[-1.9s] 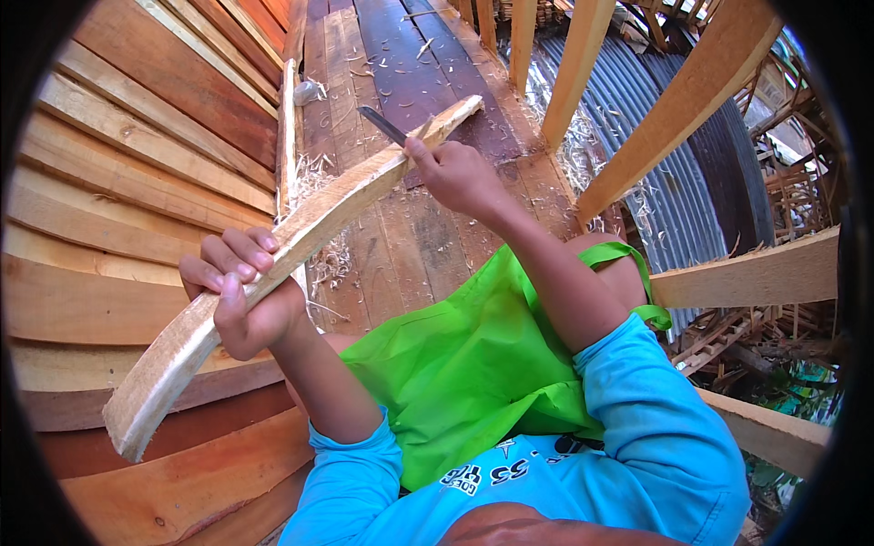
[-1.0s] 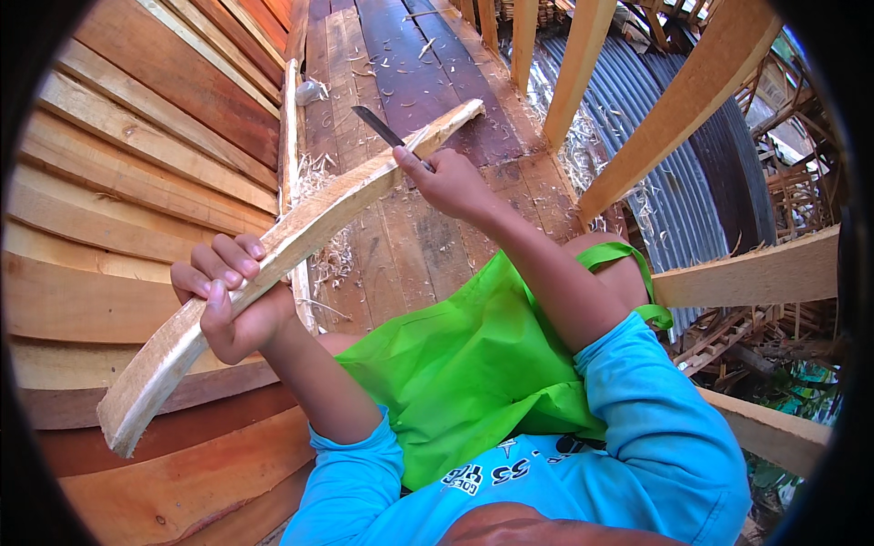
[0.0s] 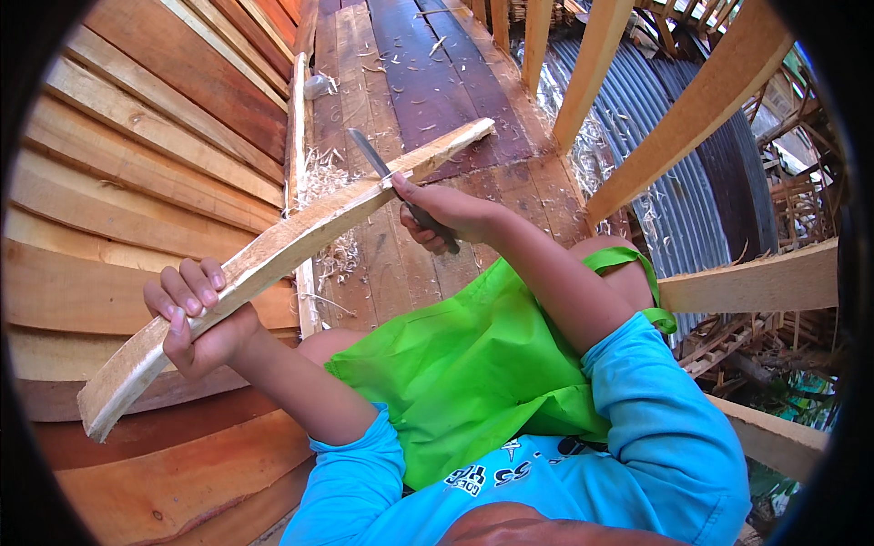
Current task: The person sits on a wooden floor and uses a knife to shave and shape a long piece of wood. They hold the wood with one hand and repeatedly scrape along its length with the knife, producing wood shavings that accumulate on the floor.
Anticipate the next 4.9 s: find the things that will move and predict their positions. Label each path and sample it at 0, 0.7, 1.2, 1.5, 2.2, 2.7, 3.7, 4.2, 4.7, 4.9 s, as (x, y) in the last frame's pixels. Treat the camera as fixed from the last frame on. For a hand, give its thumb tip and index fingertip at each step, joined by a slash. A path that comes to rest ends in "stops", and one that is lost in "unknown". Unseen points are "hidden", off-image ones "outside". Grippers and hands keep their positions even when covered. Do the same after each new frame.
long pale piece of wood: (303, 233) (303, 232) (307, 232) (308, 233) (309, 233) (310, 238) (318, 224) (322, 198) (333, 199) (331, 205)
knife with dark handle: (397, 187) (392, 177) (396, 173) (395, 173) (400, 177) (425, 189) (509, 119) (429, 136) (401, 167) (412, 164)
left hand: (177, 319)/(174, 314) (174, 315)/(170, 310) (178, 320)/(175, 317) (178, 321)/(175, 318) (180, 320)/(178, 317) (173, 339)/(169, 329) (168, 320)/(166, 317) (211, 285)/(210, 287) (245, 271)/(233, 266) (253, 279)/(240, 270)
right hand: (397, 176)/(429, 226) (398, 188)/(412, 203) (395, 182)/(421, 214) (393, 182)/(428, 208) (405, 164)/(429, 211) (410, 175)/(446, 212) (504, 116)/(499, 121) (436, 152)/(437, 151) (415, 177)/(425, 187) (420, 182)/(432, 193)

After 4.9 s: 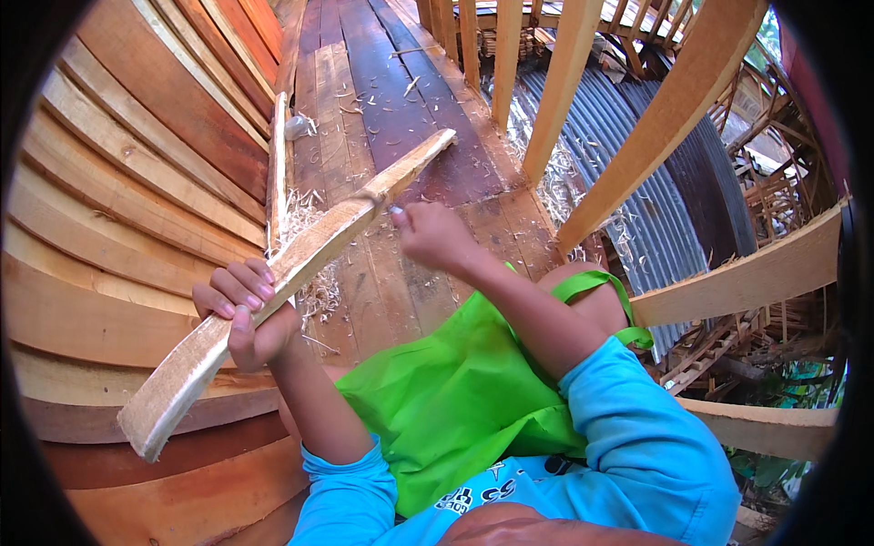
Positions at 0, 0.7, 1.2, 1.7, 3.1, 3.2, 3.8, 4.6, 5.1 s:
long pale piece of wood: (311, 248) (331, 235) (372, 222) (417, 208) (409, 206) (408, 208) (404, 210) (396, 210) (394, 211)
knife with dark handle: (385, 206) (367, 218) (403, 184) (453, 159) (403, 232) (403, 232) (398, 229) (400, 202) (396, 209)
left hand: (243, 317)/(230, 308) (288, 285)/(267, 283) (366, 279)/(331, 271) (388, 239)/(399, 242) (371, 245)/(407, 261) (372, 246)/(407, 262) (376, 247)/(409, 262) (376, 240)/(407, 254) (371, 239)/(403, 252)
right hand: (393, 223)/(406, 233) (376, 228)/(401, 234) (386, 198)/(403, 228) (442, 169)/(457, 188) (425, 212)/(447, 236) (427, 210)/(447, 234) (428, 204)/(446, 229) (434, 173)/(443, 194) (429, 188)/(444, 210)

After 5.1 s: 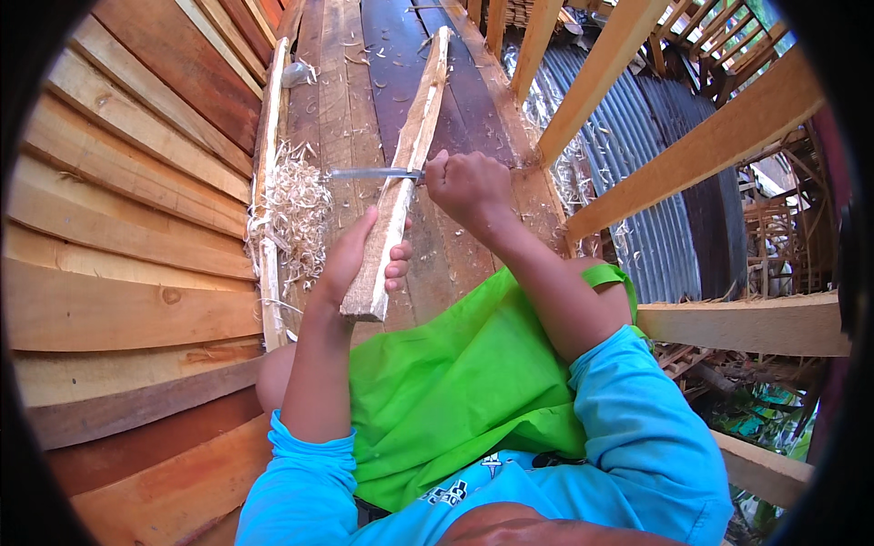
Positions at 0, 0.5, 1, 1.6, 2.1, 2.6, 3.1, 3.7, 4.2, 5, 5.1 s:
knife with dark handle: (404, 173) (393, 179) (413, 172) (408, 175) (416, 169) (409, 176) (404, 167) (410, 166) (405, 170) (414, 158) (417, 156)
left hand: (373, 207)/(409, 225) (367, 208)/(404, 226) (383, 213)/(417, 231) (379, 219)/(411, 240) (380, 219)/(414, 238) (375, 209)/(410, 229) (374, 206)/(406, 224) (378, 209)/(409, 227) (373, 214)/(399, 231) (384, 222)/(410, 238) (387, 220)/(412, 236)
right hand: (446, 155)/(457, 181) (429, 164)/(444, 194) (447, 153)/(459, 177) (439, 159)/(453, 180) (440, 153)/(450, 169) (423, 186)/(443, 208) (421, 174)/(440, 178) (428, 175)/(439, 186) (417, 174)/(442, 196) (428, 163)/(443, 179) (432, 159)/(447, 169)

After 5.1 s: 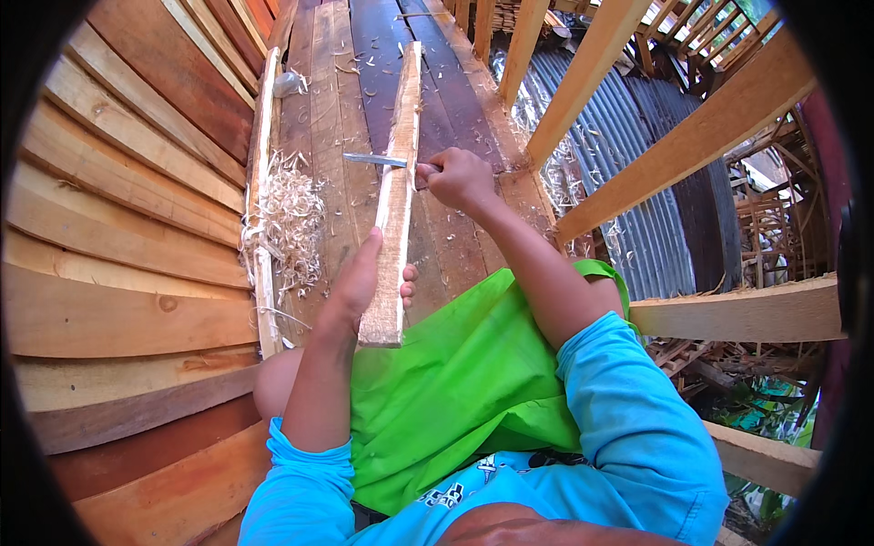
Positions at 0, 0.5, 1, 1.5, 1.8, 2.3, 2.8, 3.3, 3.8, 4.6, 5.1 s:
long pale piece of wood: (397, 188) (399, 194) (397, 185) (399, 192) (412, 197) (423, 196) (423, 197) (423, 198) (428, 199) (416, 193) (416, 197)
knife with dark handle: (406, 164) (410, 162) (413, 148) (416, 155) (437, 178) (437, 162) (435, 157) (441, 128) (459, 132) (507, 181) (452, 223)
left hand: (377, 227)/(402, 242) (377, 232)/(404, 251) (374, 226)/(403, 242) (362, 229)/(400, 248) (370, 233)/(406, 253) (378, 235)/(413, 257) (379, 235)/(413, 258) (384, 239)/(415, 262) (385, 239)/(419, 264) (365, 230)/(403, 255) (368, 231)/(404, 254)
right hand: (420, 166)/(435, 176) (419, 169)/(429, 184) (426, 158)/(439, 163) (439, 161)/(450, 157) (449, 176)/(454, 182) (442, 177)/(453, 143) (436, 168)/(455, 149) (443, 140)/(462, 149) (469, 136)/(487, 155) (515, 196)/(520, 192) (475, 232)/(475, 220)

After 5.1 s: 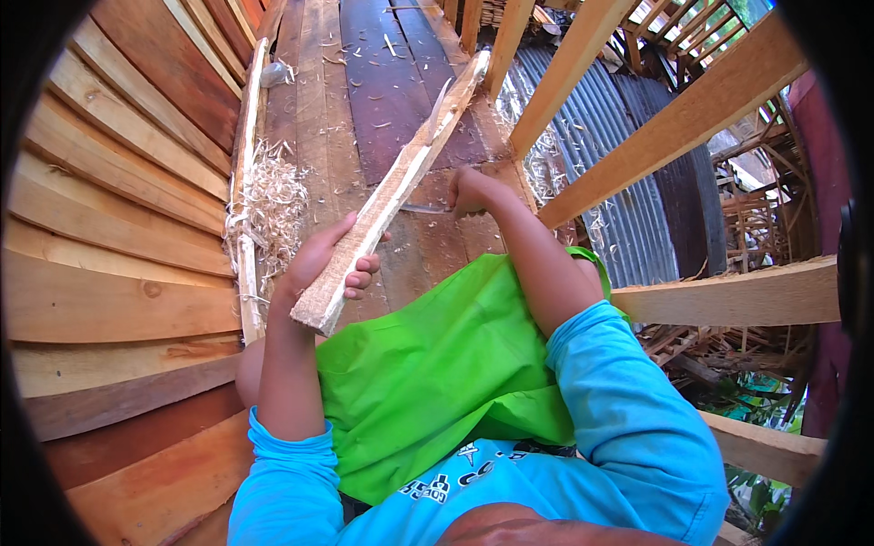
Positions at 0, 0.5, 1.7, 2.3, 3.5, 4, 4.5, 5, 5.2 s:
knife with dark handle: (437, 210) (419, 237) hidden hidden hidden hidden hidden (467, 130) (457, 130)
right hand: (459, 220)/(459, 209) (442, 237)/(441, 231) (476, 198)/(478, 196) (473, 190)/(479, 187) (481, 167)/(482, 157) (496, 165)/(505, 158) (503, 182)/(511, 177) (473, 144)/(472, 137) (471, 143)/(463, 142)

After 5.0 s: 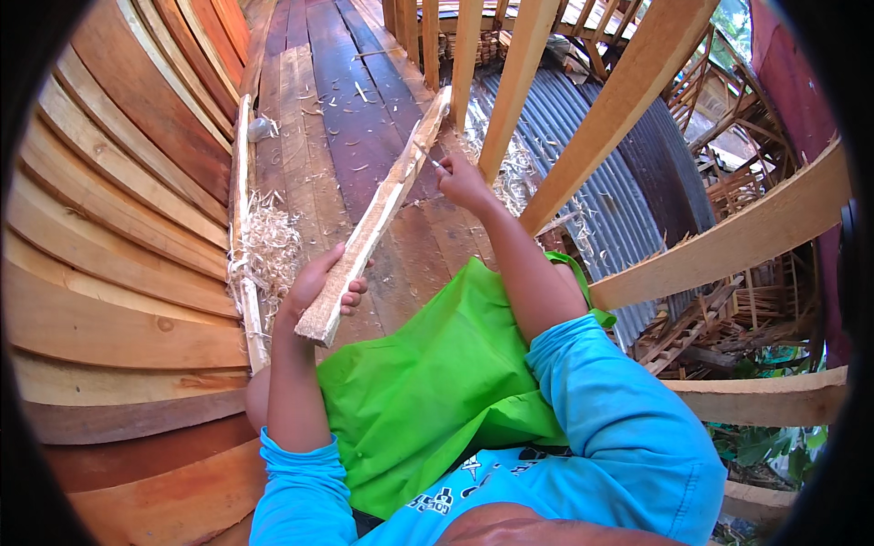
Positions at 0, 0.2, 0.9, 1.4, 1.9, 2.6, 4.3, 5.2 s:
knife with dark handle: (434, 162) (425, 163) (413, 180) (403, 175) (411, 184) (410, 176) (422, 178) (423, 175)
right hand: (441, 174)/(441, 168) (439, 173)/(433, 173) (425, 175)/(431, 198) (400, 176)/(421, 198) (403, 175)/(424, 194) (407, 181)/(429, 196) (416, 163)/(430, 192) (415, 163)/(435, 187)

